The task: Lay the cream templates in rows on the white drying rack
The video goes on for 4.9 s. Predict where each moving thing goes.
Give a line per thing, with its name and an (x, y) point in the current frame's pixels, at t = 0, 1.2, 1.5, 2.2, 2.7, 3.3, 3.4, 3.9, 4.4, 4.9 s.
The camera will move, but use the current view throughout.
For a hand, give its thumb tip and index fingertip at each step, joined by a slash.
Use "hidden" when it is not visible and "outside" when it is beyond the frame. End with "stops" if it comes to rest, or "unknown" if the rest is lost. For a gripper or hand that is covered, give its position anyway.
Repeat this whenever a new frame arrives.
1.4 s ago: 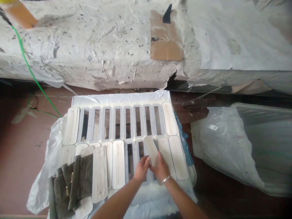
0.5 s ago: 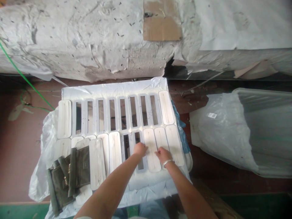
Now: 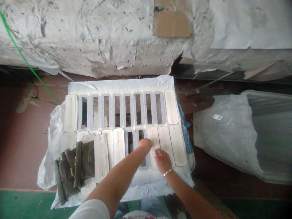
cream template with olive fabric: (101, 158) (96, 161) (126, 168) (151, 155) (146, 146) (141, 149) (141, 148) (140, 148) (140, 150) (137, 143)
cream template with olive fabric: hidden (108, 153) (111, 140) (119, 140) (112, 138) stops
left hand: (150, 146)/(148, 146) (95, 156)/(95, 158) (116, 173)/(120, 168) (103, 143)/(95, 136) (138, 148)/(140, 147) (138, 151)/(137, 155) (137, 150)/(136, 154) (137, 150)/(136, 153) (139, 150)/(137, 151) (108, 139)/(103, 137)
right hand: (158, 155)/(156, 150) (96, 170)/(98, 163) unknown

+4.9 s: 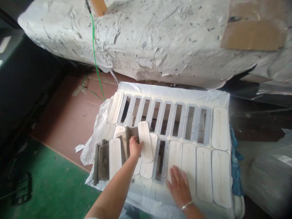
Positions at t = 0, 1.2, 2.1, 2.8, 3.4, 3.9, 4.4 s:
cream template with olive fabric: (145, 142) (168, 165) (161, 160) (161, 161) (156, 156) stops
cream template with olive fabric: (115, 158) (115, 158) (115, 158) (115, 158) (115, 158) (115, 164) (114, 147)
left hand: (142, 143)/(137, 139) (163, 156)/(161, 161) (159, 155)/(155, 160) (159, 154)/(158, 141) (134, 152)/(132, 143) (112, 160)/(108, 153) (101, 141)/(110, 142)
right hand: (167, 178)/(169, 168) (171, 158)/(170, 158) (165, 157)/(168, 163) (165, 156)/(170, 158) (160, 171)/(160, 160) (122, 153)/(123, 149) (114, 133)/(116, 136)

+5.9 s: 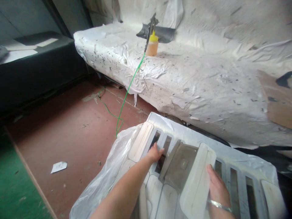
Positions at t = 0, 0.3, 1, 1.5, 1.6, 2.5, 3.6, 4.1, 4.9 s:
cream template with olive fabric: (198, 181) (200, 184) (172, 164) (158, 155) (154, 155) (149, 154) (149, 154) (150, 151) (150, 151)
cream template with olive fabric: (138, 204) (138, 204) (138, 204) (138, 204) (138, 204) (138, 204) (138, 204) (138, 204) outside
left hand: (162, 150)/(156, 144) (159, 150)/(158, 149) unknown
right hand: (206, 165)/(202, 166) (211, 176)/(205, 176) unknown

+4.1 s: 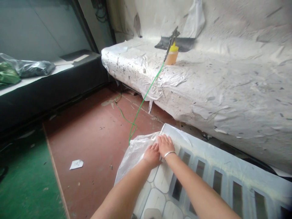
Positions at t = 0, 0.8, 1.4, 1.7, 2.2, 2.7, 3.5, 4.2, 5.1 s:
cream template with olive fabric: (152, 214) outside outside outside (212, 204) (191, 178) (181, 180) (181, 175) (180, 171)
left hand: (162, 163)/(162, 148) outside outside (179, 215)/(176, 206) (174, 167)/(177, 161) (177, 169)/(180, 164) (181, 172)/(174, 175) (181, 176)/(177, 168) outside
right hand: (161, 142)/(159, 137) outside outside outside (209, 182)/(200, 178) (185, 167)/(191, 163) (187, 176)/(187, 179) (187, 173)/(188, 177) outside/(159, 218)

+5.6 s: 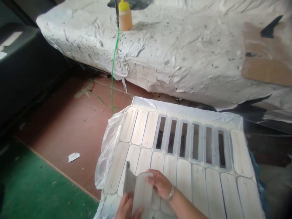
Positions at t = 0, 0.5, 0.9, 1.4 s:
cream template with olive fabric: (142, 195) (176, 151) (172, 130) (170, 128)
left hand: (140, 202)/(139, 196) (173, 139)/(174, 142) (167, 123)/(166, 128) (164, 131)/(161, 135)
right hand: (147, 181)/(144, 180) (177, 145)/(171, 144) (171, 125)/(167, 126) (170, 125)/(168, 128)

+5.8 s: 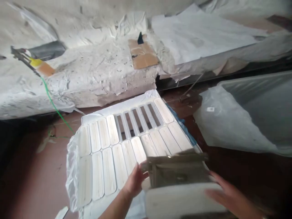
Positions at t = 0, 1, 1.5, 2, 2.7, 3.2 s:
cream template with olive fabric: (182, 200) (135, 151) (109, 128) (120, 123) (121, 125) (121, 126)
stack of cream templates with olive fabric: (177, 170) (155, 162) (140, 148) stops
left hand: (138, 163)/(149, 162) (126, 156)/(132, 154) (107, 129)/(113, 128) (118, 122)/(122, 126) (112, 124)/(114, 117) (115, 122)/(113, 117)
right hand: (195, 171)/(196, 163) (155, 140)/(152, 141) (122, 128)/(120, 127) (121, 120)/(122, 123) (121, 127)/(122, 127) (123, 127)/(123, 128)

